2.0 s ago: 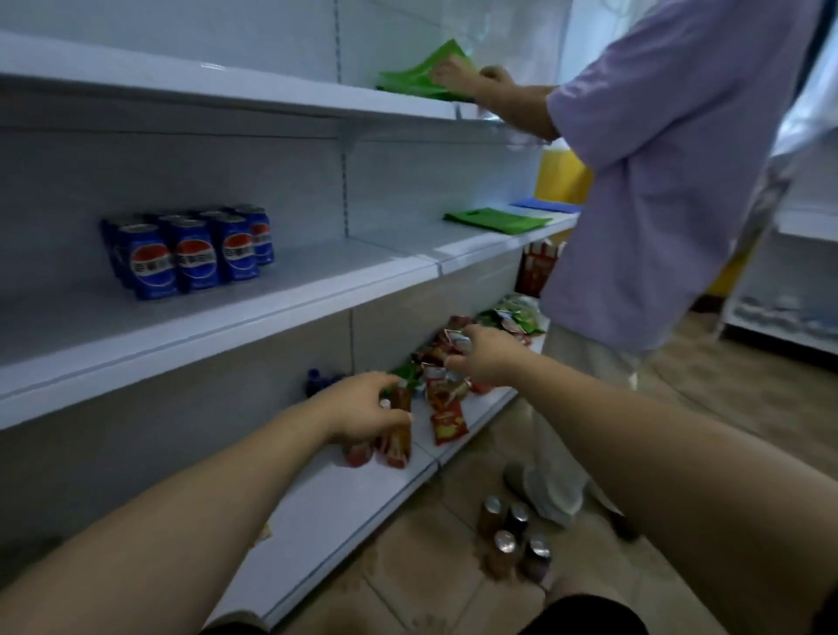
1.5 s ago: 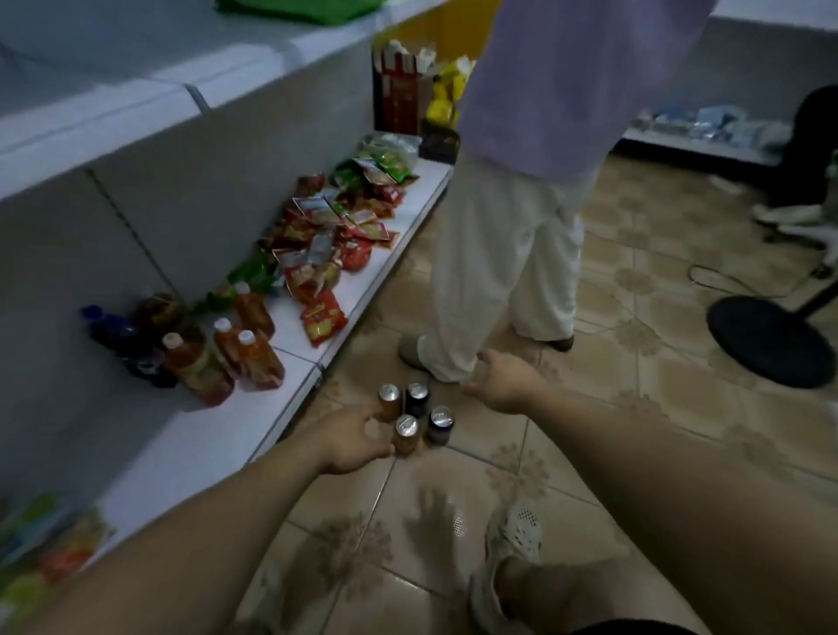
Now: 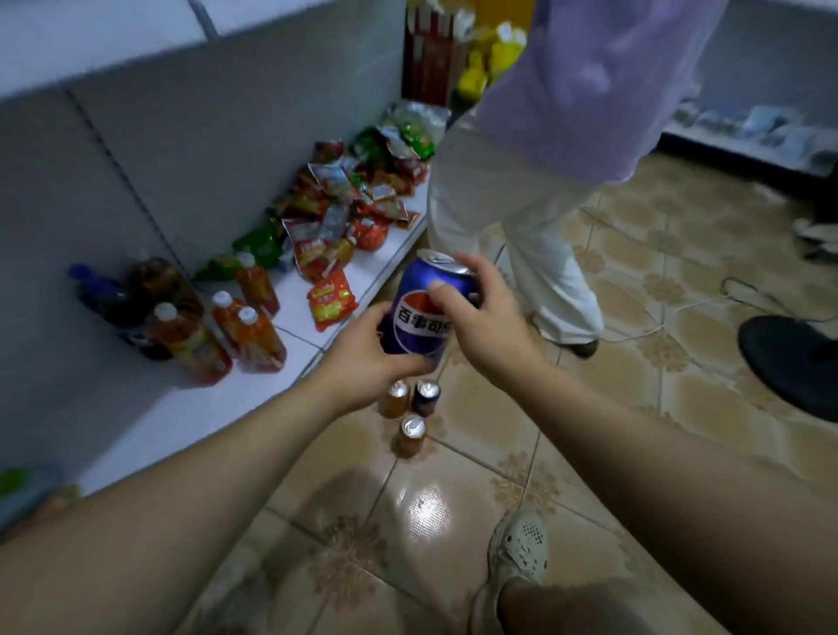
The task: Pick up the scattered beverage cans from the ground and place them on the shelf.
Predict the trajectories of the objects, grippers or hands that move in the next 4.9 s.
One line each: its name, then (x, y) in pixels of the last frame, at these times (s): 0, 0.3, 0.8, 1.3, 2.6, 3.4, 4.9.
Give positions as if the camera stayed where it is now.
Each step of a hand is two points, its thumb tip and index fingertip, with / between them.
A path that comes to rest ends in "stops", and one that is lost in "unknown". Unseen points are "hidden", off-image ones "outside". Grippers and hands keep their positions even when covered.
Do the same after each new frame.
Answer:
blue Pepsi can: (427, 308) (270, 166) hidden hidden outside outside hidden
left hand: (433, 366)/(419, 314) (288, 281)/(268, 183) unknown
right hand: (426, 284)/(452, 248) (203, 108)/(323, 11) unknown

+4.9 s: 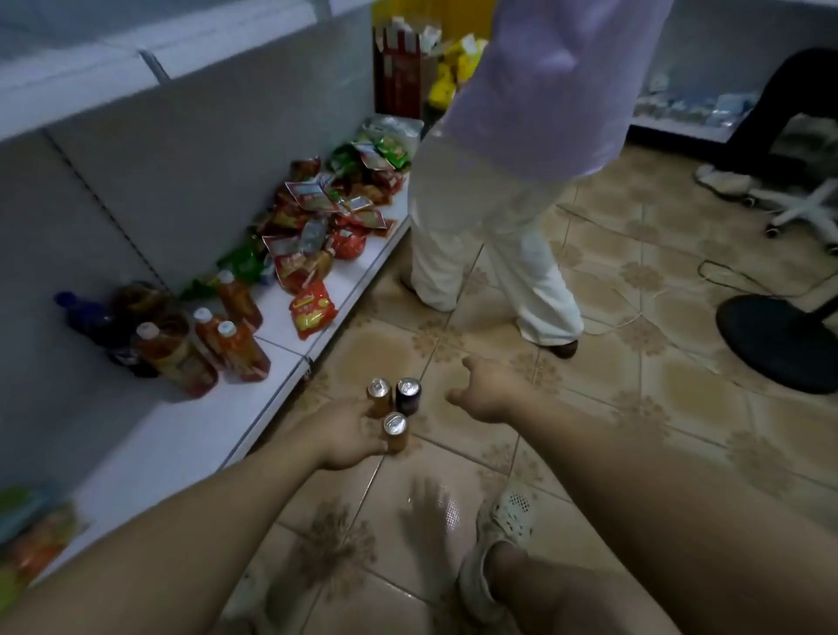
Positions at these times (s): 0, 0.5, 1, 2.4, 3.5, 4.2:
orange Mirinda can: (394, 432) (394, 432) (378, 409) hidden hidden hidden
left hand: (397, 445)/(383, 406) (370, 444)/(357, 415) (360, 432)/(354, 407) unknown
right hand: (446, 387)/(468, 355) (385, 433)/(401, 409) (370, 417)/(373, 390) unknown

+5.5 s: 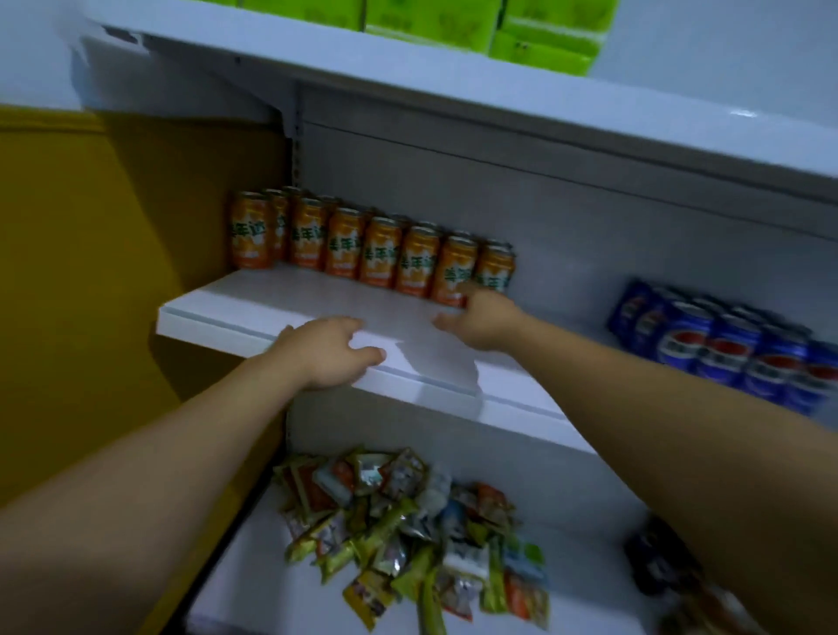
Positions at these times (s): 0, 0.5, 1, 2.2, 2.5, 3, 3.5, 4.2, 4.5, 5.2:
orange Mirinda can: hidden outside outside outside outside outside outside (582, 375) (472, 337) (333, 264)
left hand: (388, 350)/(363, 317) outside outside outside outside outside outside (523, 426)/(496, 357) (380, 351)/(353, 324) (303, 316)/(289, 293)
right hand: (427, 316)/(443, 291) outside outside outside outside outside outside (575, 368)/(600, 313) (459, 331)/(486, 289) (313, 261)/(349, 224)

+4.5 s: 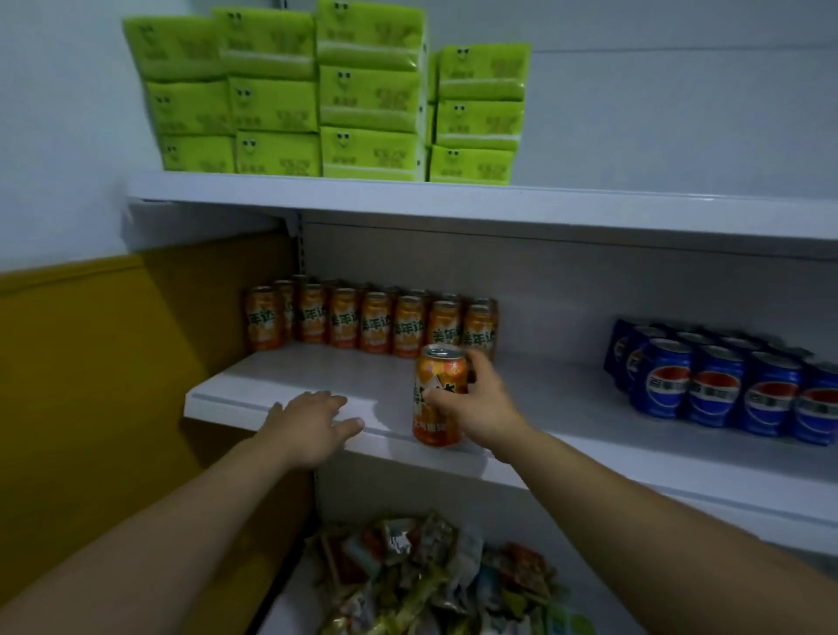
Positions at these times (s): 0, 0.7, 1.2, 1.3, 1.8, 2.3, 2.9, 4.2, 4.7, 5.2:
orange Mirinda can: (440, 394) (330, 340) (295, 324) stops
left hand: (363, 414)/(344, 392) (304, 388)/(294, 368) (304, 386)/(294, 365) (303, 386)/(294, 366) (305, 386)/(291, 368) (532, 467)/(509, 413) outside outside outside outside
right hand: (425, 390)/(451, 349) (309, 339)/(341, 303) (281, 326)/(314, 291) (284, 324)/(315, 291) (311, 327)/(332, 303) (556, 414)/(595, 378) unknown

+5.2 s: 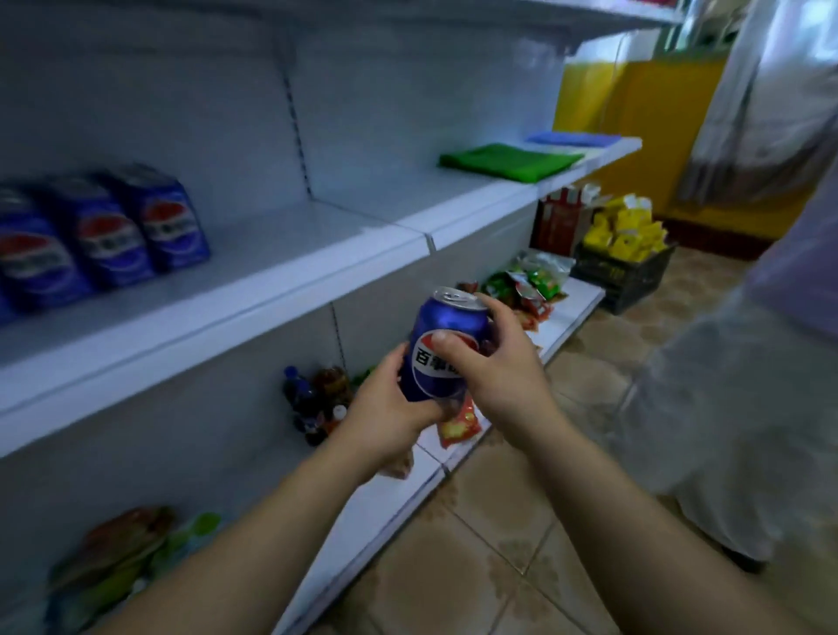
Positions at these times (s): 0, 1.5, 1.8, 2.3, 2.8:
blue Pepsi can: (443, 348) outside outside stops
left hand: (462, 409)/(445, 347) outside outside outside outside
right hand: (432, 335)/(461, 292) outside outside outside outside

